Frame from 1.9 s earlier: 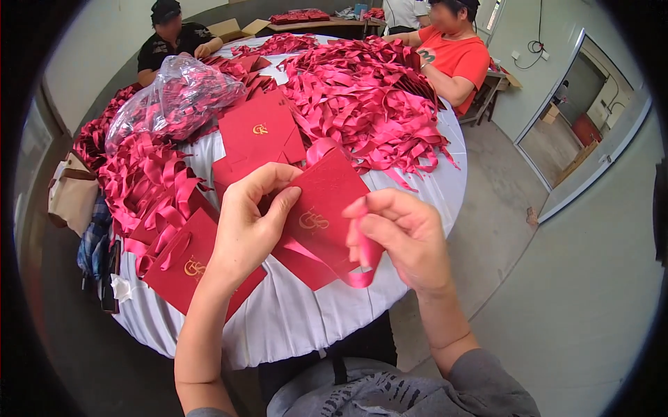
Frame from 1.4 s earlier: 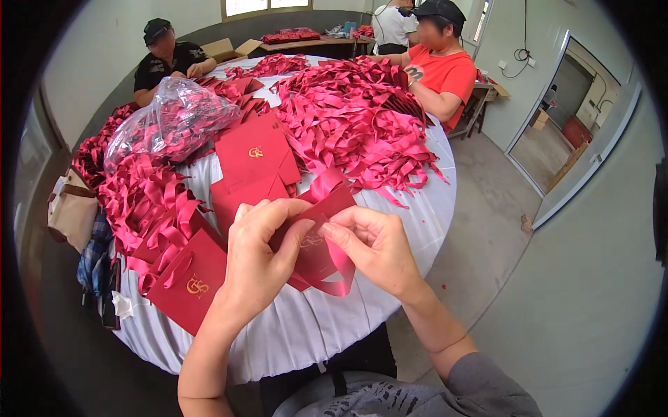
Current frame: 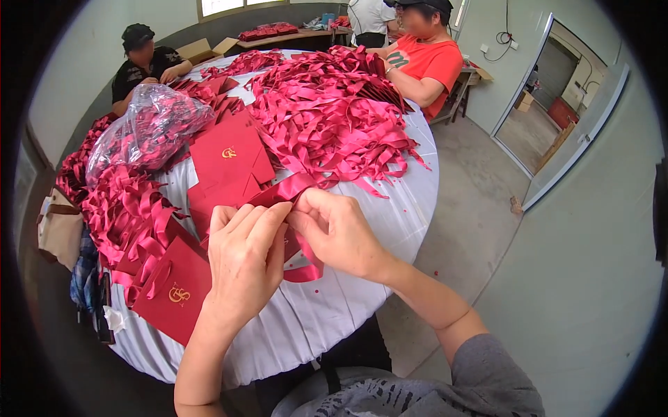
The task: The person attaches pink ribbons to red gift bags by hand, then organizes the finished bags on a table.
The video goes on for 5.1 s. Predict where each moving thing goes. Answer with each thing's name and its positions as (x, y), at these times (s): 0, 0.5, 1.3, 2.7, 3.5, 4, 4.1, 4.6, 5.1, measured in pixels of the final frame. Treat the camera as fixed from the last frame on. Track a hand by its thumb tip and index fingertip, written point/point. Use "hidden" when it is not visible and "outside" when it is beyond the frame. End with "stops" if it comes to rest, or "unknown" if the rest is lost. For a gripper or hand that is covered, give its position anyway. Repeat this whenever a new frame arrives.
red gift bag with gold logo: (284, 227) (292, 234) (294, 233) (292, 227) (291, 230) (296, 229) (296, 227) (295, 233) (300, 230)
pink satin ribbon: (309, 269) (307, 251) (303, 244) (310, 174) (311, 169) (296, 156) (288, 151) (279, 147) (286, 202)
left hand: (279, 227)/(287, 207) (285, 225)/(289, 198) (288, 230)/(287, 215) (293, 233)/(288, 224) (293, 231)/(300, 208) (293, 229)/(308, 203) (289, 228)/(306, 201) (290, 233)/(297, 206) (292, 234)/(293, 212)
right hand: (291, 211)/(298, 220) (305, 221)/(311, 216) (303, 212)/(307, 208) (297, 185)/(297, 181) (312, 144)/(311, 160) (320, 123)/(295, 132) (314, 122)/(289, 129) (296, 103)/(259, 125) (308, 184)/(288, 159)

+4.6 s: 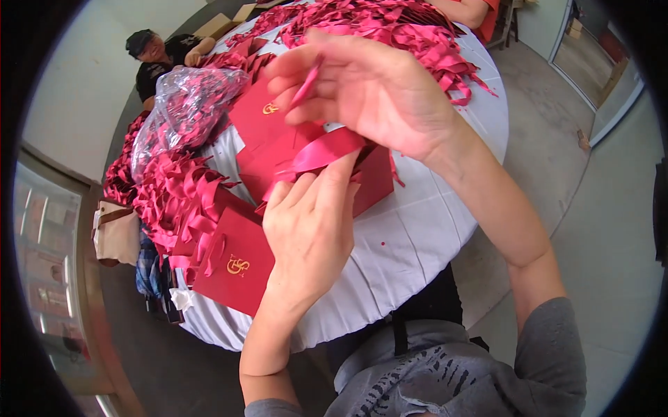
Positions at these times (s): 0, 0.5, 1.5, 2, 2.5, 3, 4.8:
red gift bag with gold logo: (353, 186) (359, 182) (362, 184) (358, 187) (349, 177) (367, 206) (366, 190)
pink satin ribbon: (310, 92) (337, 152) (344, 126) (356, 137) (349, 138) (355, 177) (341, 156)
left hand: (348, 186)/(351, 154) (351, 186)/(347, 161) (339, 184)/(332, 169) (340, 179)/(330, 159) (257, 181)/(253, 157) (311, 159)/(326, 160) (321, 157)/(312, 179)
right hand: (316, 37)/(280, 73) (360, 128)/(331, 103) (331, 126)/(318, 128) (364, 145)/(340, 145) (349, 101)/(339, 103) (353, 132)/(350, 140) (363, 97)/(362, 107)

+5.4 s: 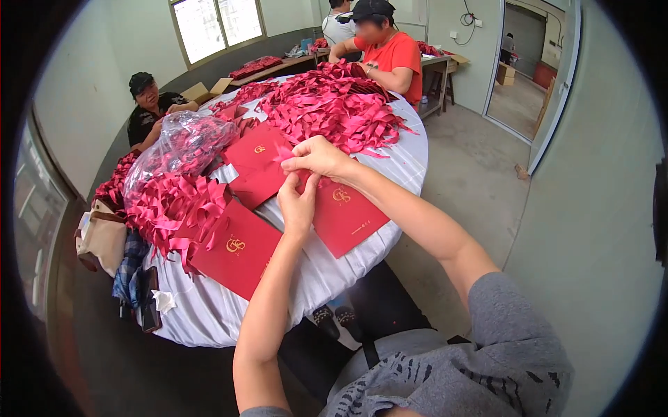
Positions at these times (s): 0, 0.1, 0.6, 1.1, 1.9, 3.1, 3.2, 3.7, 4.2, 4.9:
red gift bag with gold logo: (344, 208) (347, 207) (343, 205) (325, 247) (301, 256) (213, 240) (216, 239) (230, 253) (201, 230) (200, 226)
pink satin ribbon: (303, 173) (306, 170) (305, 169) (280, 200) (266, 228) (196, 227) (200, 227) (216, 240) (185, 216) hidden
stack of red gift bags with ribbon handles: (209, 224) (209, 224) (209, 224) (209, 224) (209, 224) (185, 220) (188, 218) (196, 224) (178, 211) (172, 214)
left hand: (314, 172)/(308, 181) (317, 172)/(313, 180) (318, 169)/(310, 177) (303, 214)/(296, 212) (272, 237)/(265, 230) (200, 240)/(153, 233) (203, 243)/(155, 233) (221, 273)/(164, 249) (187, 236)/(148, 235) (205, 230)/(178, 202)
right hand: (284, 167)/(289, 170) (287, 160)/(291, 163) (287, 148)/(285, 150) (253, 169)/(254, 170) (237, 193)/(233, 184) (219, 226)/(220, 200) (221, 228)/(223, 201) (239, 250)/(231, 201) (189, 217)/(186, 199) (197, 171)/(200, 165)

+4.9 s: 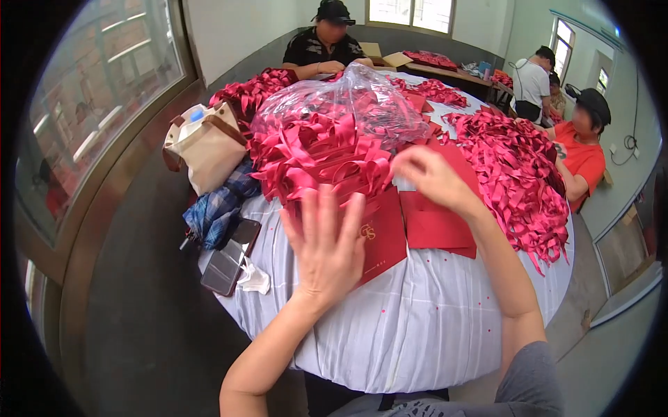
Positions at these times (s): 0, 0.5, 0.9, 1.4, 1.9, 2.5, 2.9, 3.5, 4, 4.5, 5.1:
red gift bag with gold logo: (363, 238) (363, 243) (361, 243) (350, 241) (352, 233) (332, 213) (346, 221) (383, 248) stops
stack of red gift bags with ribbon handles: (334, 198) (329, 201) (326, 202) (320, 204) (321, 198) (316, 176) (322, 186) (352, 201) stops
red gift bag without handles: (440, 206) (440, 206) (440, 206) (440, 206) (440, 206) (440, 206) (440, 206) (440, 206) (456, 194) (476, 262) (471, 270)
left hand: (360, 239)/(357, 196) (396, 271)/(400, 235) (406, 283)/(401, 236) (400, 275)/(393, 232) (396, 271)/(391, 227) (372, 250)/(375, 208) (376, 253)/(376, 215) (374, 268)/(387, 239) (410, 259)/(423, 237) (443, 249)/(467, 227) (446, 262)/(458, 254)
right hand: (395, 170)/(394, 159) (292, 172)/(300, 154) (270, 113)/(281, 87) (268, 153)/(289, 142) (268, 149)/(291, 140) (276, 117)/(292, 113) (286, 172)/(294, 140) (464, 217)/(476, 202) (473, 200)/(481, 190) (491, 280)/(497, 274) (476, 272)/(490, 257)

